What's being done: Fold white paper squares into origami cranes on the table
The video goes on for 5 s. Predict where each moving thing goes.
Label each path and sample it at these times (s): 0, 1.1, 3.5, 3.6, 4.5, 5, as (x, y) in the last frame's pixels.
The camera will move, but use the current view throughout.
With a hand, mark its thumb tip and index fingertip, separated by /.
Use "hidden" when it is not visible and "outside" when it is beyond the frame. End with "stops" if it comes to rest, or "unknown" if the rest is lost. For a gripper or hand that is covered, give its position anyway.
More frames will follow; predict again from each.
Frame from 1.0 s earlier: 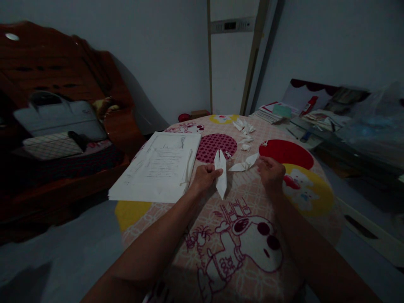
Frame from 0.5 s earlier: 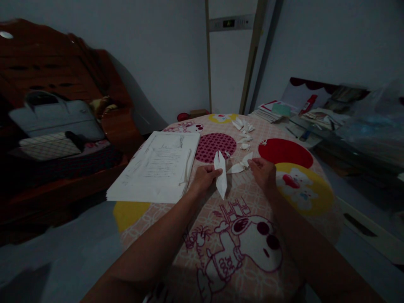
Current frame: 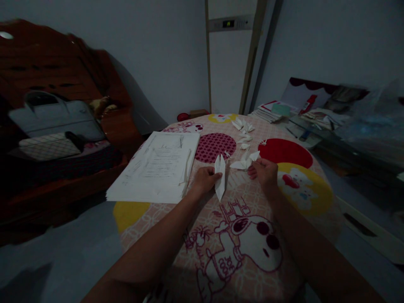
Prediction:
partly folded white origami paper: hidden (222, 177) (227, 185) (226, 186) (222, 183) (226, 185)
white paper crane: (245, 162) (241, 164) (237, 168) (234, 169) (238, 167) (237, 166)
right hand: (251, 161)/(252, 166) (246, 165)/(246, 170) (244, 166)/(246, 174) (241, 167)/(243, 176) (246, 166)/(247, 173) (240, 168)/(241, 176)

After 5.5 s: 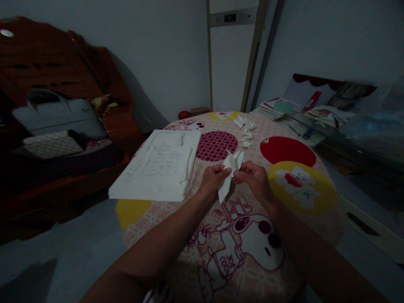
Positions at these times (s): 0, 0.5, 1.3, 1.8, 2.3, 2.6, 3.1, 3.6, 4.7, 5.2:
partly folded white origami paper: (226, 180) (226, 181) (225, 184) (226, 176) (228, 172) (227, 172) (227, 174) (228, 185) (219, 188) (222, 190)
white paper crane: (236, 162) (236, 165) (235, 167) (243, 158) (248, 162) (247, 162) (244, 164) (236, 168) (232, 171) (233, 172)
left hand: (234, 169)/(228, 174) (235, 171)/(230, 174) (232, 171)/(229, 175) (226, 167)/(231, 167) (226, 171)/(229, 162) (226, 171)/(228, 160) (226, 172)/(228, 162) (230, 168)/(230, 176) (233, 169)/(221, 180) (230, 164)/(225, 180)
right hand: (235, 172)/(237, 174) (235, 172)/(239, 179) (239, 170)/(239, 178) (246, 165)/(247, 172) (247, 171)/(249, 174) (244, 173)/(247, 172) (244, 169)/(247, 176) (239, 173)/(244, 181) (236, 179)/(242, 186) (238, 177)/(242, 185)

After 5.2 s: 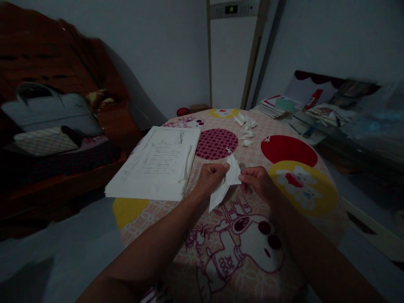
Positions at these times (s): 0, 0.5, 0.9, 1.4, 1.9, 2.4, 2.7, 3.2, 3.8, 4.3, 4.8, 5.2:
partly folded white origami paper: (222, 190) (229, 175) (228, 173) (227, 175) (227, 176) (229, 173) (230, 175) (233, 174) (232, 168) (233, 170) (232, 171) (232, 174)
white paper crane: (234, 172) (246, 162) (250, 163) (253, 164) (253, 165) (257, 162) stops
left hand: (230, 164)/(225, 179) (228, 170)/(232, 162) (227, 170)/(230, 161) (225, 171)/(228, 162) (227, 171)/(230, 164) (228, 170)/(230, 162) (230, 172)/(233, 162) (233, 172)/(226, 160) (231, 170)/(226, 172) (236, 173)/(228, 174) stops
right hand: (238, 177)/(243, 185) (249, 167)/(251, 170) (245, 172)/(253, 174) (248, 164)/(252, 162) (262, 156)/(262, 154) (235, 176)/(235, 173) (234, 176)/(236, 175) (236, 173)/(237, 176) (237, 174)/(236, 173) (234, 175)/(236, 175) (233, 176)/(235, 169) (233, 176)/(235, 169)

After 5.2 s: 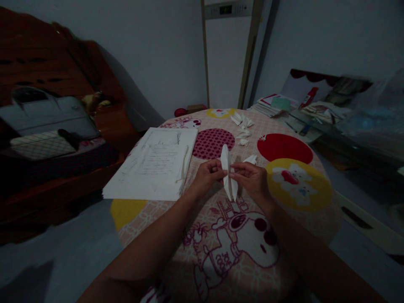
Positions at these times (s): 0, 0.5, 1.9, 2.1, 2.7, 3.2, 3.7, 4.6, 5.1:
partly folded white origami paper: (228, 173) (229, 173) (235, 176) stops
left hand: (231, 172)/(223, 173) (231, 171)/(226, 172) (234, 177)/(226, 182) stops
right hand: (229, 175)/(230, 168) (227, 177)/(230, 166) (245, 168)/(242, 156) (245, 167)/(246, 159) (241, 171)/(242, 169) (243, 173)/(243, 172) stops

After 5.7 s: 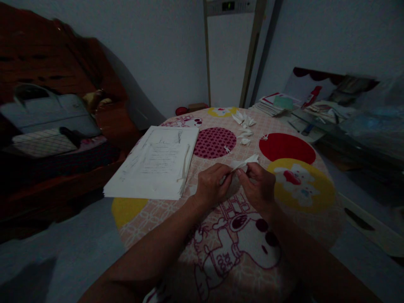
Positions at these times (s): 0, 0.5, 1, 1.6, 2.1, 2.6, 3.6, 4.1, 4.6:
left hand: (231, 173)/(232, 175) (230, 174)/(231, 174) (227, 174)/(232, 173) (227, 174)/(233, 163) (227, 174)/(232, 167) (227, 175)/(233, 169) (226, 174)/(233, 168) stops
right hand: (238, 171)/(241, 177) (239, 172)/(234, 176) (240, 174)/(233, 171) (240, 174)/(233, 171) (240, 174)/(234, 162) (241, 173)/(234, 167) (239, 174)/(232, 165) (235, 175)/(230, 162) (241, 170)/(231, 165)

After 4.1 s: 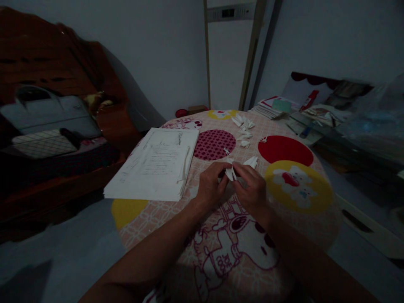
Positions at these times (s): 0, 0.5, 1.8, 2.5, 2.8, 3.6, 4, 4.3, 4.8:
left hand: (226, 175)/(232, 168) (228, 173)/(230, 168) (233, 176)/(235, 171) (235, 175)/(236, 169) (235, 176)/(236, 169) (232, 173)/(233, 163) (226, 173)/(232, 163) stops
right hand: (235, 176)/(229, 163) (240, 171)/(230, 167) (242, 169)/(239, 174) (241, 169)/(238, 171) (241, 170)/(237, 172) (239, 172)/(235, 174) (239, 171)/(235, 173) (236, 174)/(231, 175) (234, 175)/(230, 174)

